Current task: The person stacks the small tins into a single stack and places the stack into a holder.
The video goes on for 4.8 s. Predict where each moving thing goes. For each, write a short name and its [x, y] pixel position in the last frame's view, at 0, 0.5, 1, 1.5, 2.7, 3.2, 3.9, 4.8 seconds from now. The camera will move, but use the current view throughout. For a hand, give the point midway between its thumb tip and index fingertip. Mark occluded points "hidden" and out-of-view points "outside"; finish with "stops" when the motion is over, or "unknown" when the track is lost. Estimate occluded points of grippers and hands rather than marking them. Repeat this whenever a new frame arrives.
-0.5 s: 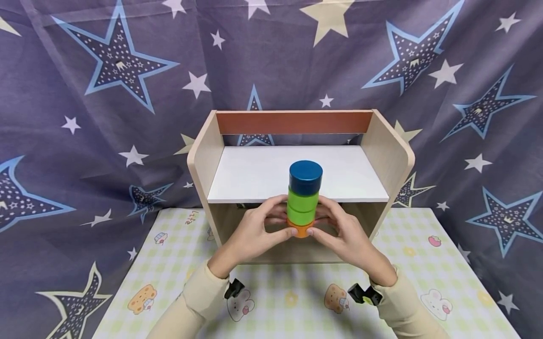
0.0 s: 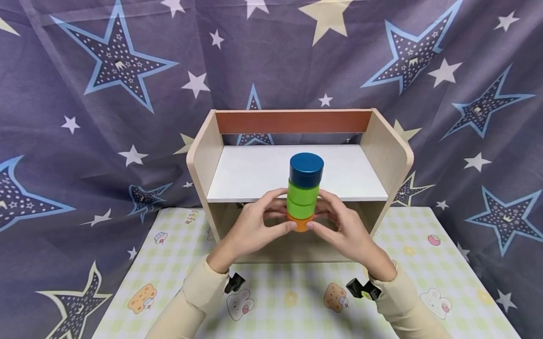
stack of small colored tins: [303, 192] [303, 188] [301, 182] [301, 176] [301, 170] [300, 165] [299, 161] [296, 150]
left hand: [287, 207] [287, 204] [285, 199] [286, 194] [285, 187] [284, 183] [280, 180] [278, 177]
right hand: [302, 207] [303, 203] [301, 199] [301, 194] [300, 188] [299, 183] stops

